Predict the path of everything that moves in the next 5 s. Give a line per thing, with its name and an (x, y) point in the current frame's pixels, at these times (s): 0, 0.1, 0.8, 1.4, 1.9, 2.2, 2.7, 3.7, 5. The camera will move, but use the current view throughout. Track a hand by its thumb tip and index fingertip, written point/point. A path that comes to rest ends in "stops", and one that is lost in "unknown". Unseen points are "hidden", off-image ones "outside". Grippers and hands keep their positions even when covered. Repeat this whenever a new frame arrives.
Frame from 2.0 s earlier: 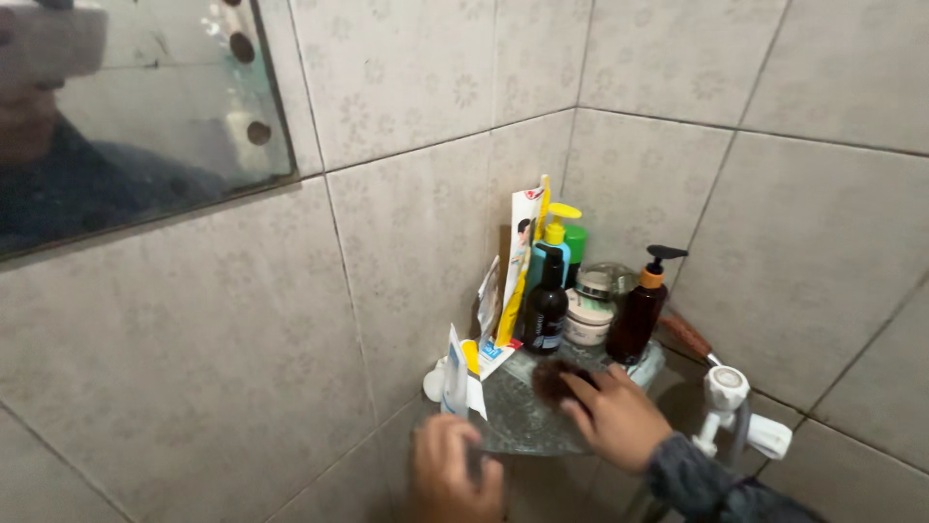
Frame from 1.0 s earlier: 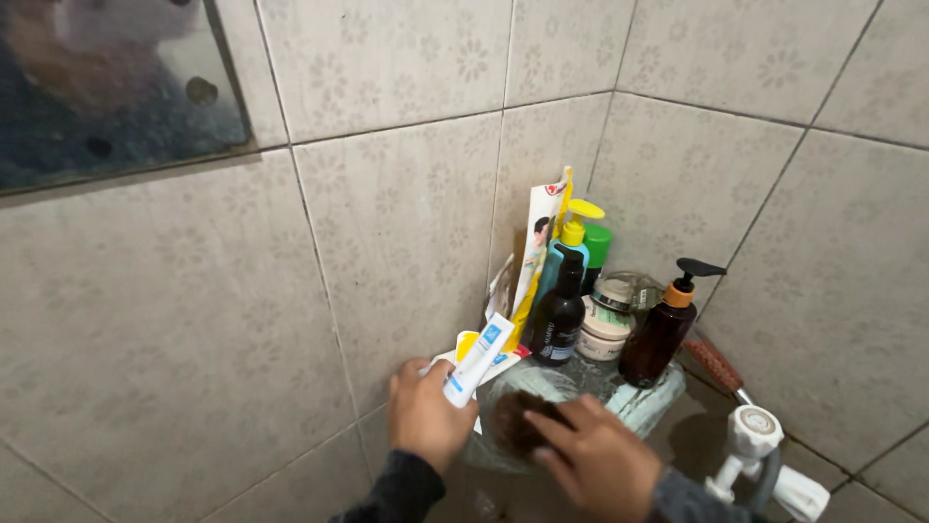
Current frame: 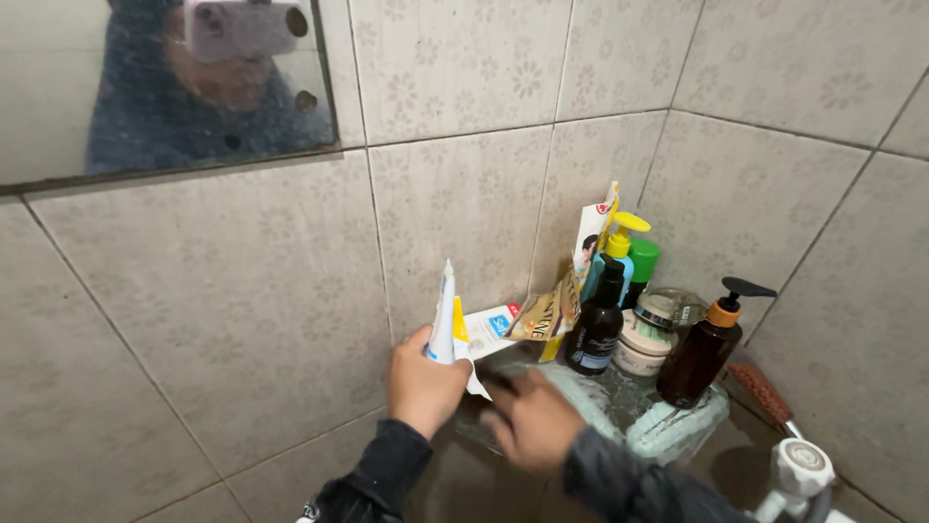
brown scrubbing pad: (491, 400) (484, 411) (478, 397) (548, 393) (606, 395) (587, 413) (584, 401) stops
small white tube with blue label: (443, 323) (444, 322) (446, 324) (441, 343) (476, 355) (510, 348) (533, 349) (524, 343) hidden
white tube with red end: (480, 333) (481, 332) (480, 341) (471, 356) (494, 375) stops
gold Pantene sachets: (547, 312) (547, 312) (547, 312) (547, 312) (547, 312) (547, 312) (555, 373) (599, 394) hidden
left hand: (463, 359)/(453, 341) (461, 361)/(450, 344) (457, 364)/(449, 352) (446, 384)/(432, 355) (482, 379)/(457, 368) (520, 373)/(497, 362) (520, 382)/(507, 369) (518, 391)/(514, 367) unknown
right hand: (488, 420)/(484, 384) (500, 429)/(491, 392) (478, 424)/(481, 399) (547, 417)/(544, 381) (589, 409)/(592, 376) (584, 427)/(582, 387) (559, 398)/(593, 398) (636, 388)/(630, 395) unknown

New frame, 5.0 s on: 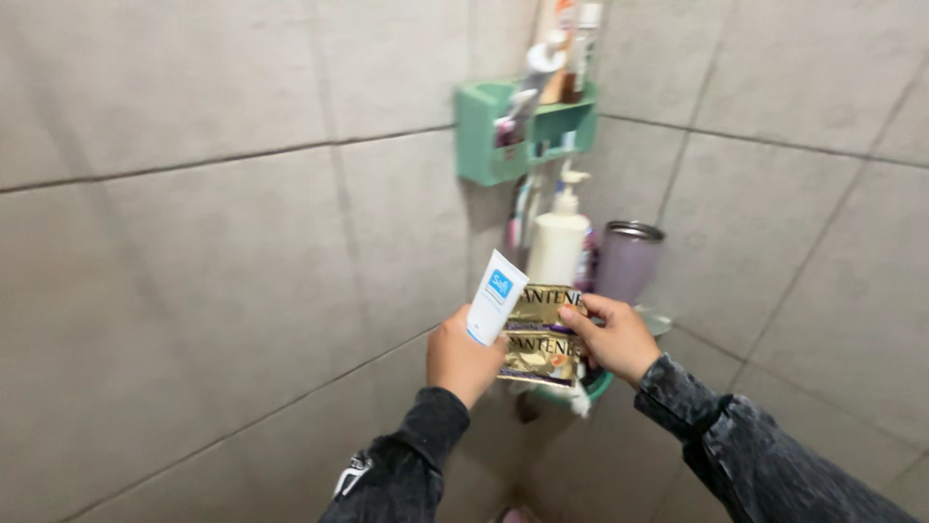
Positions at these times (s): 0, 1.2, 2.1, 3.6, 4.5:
small white tube with blue label: (495, 299) (525, 274) (497, 267) hidden hidden
gold Pantene sachets: (543, 334) (525, 250) (532, 267) hidden hidden
left hand: (501, 334)/(488, 318) (508, 280)/(504, 263) (520, 286)/(507, 257) unknown
right hand: (563, 312)/(558, 316) (533, 280)/(543, 277) (537, 303)/(545, 287) unknown

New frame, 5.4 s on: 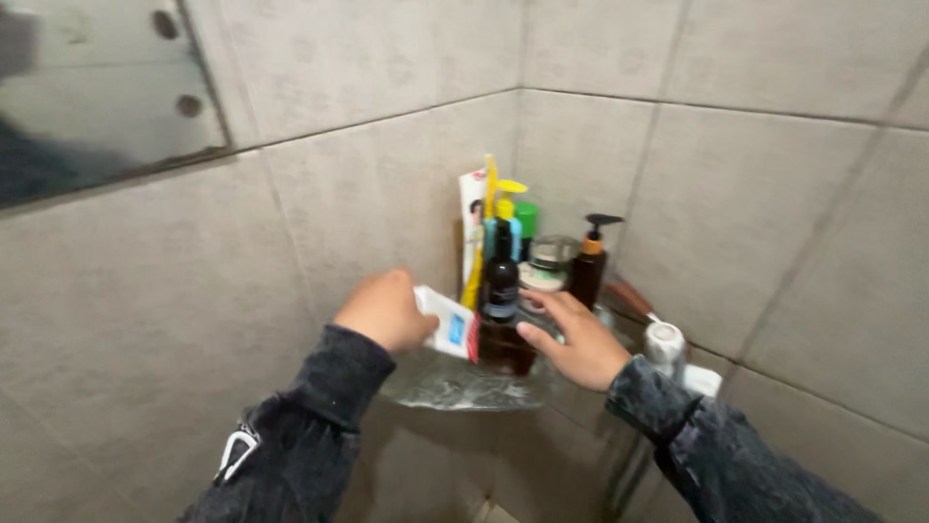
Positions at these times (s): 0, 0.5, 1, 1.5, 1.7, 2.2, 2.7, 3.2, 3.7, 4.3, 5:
white tube with red end: (441, 324) (812, 321) outside hidden hidden hidden hidden hidden hidden hidden hidden
left hand: (433, 321)/(410, 311) (760, 334)/(738, 303) outside unknown
right hand: (524, 334)/(524, 292) (848, 369)/(844, 351) outside unknown

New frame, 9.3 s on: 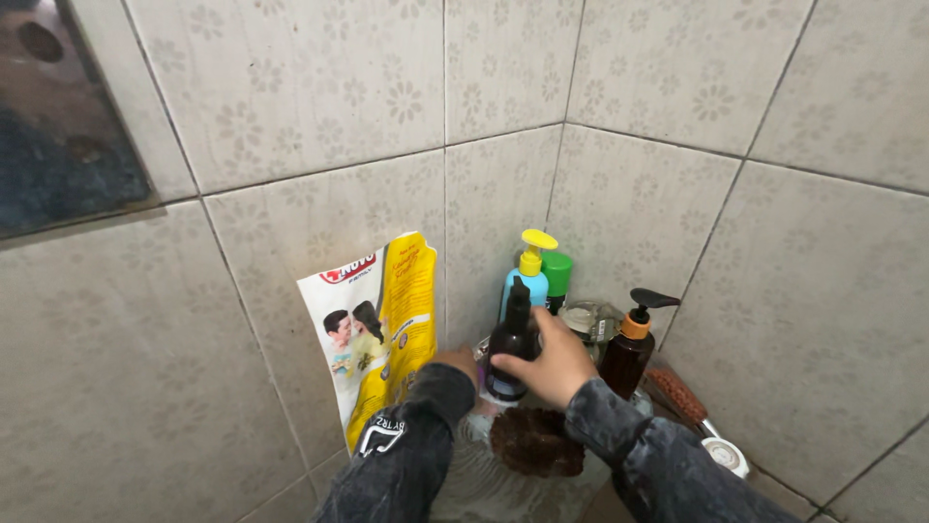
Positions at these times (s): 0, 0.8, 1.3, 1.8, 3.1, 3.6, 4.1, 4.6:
brown scrubbing pad: (536, 442) (536, 442) (536, 442) (536, 442) (561, 462) outside hidden hidden
dark bottle with black pump: (511, 347) (498, 345) (521, 300) (480, 344) (473, 363) stops
clear plastic wrapper: (483, 400) (471, 411) (476, 400) (437, 423) hidden outside hidden hidden
left hand: (488, 413)/(465, 365) (468, 438)/(448, 398) (469, 429)/(450, 404) (391, 430)/(385, 418) (481, 446)/(491, 437) outside unknown
right hand: (500, 360)/(526, 313) (487, 369)/(520, 318) (504, 329)/(526, 276) (464, 376)/(484, 325) outside/(572, 466) outside unknown

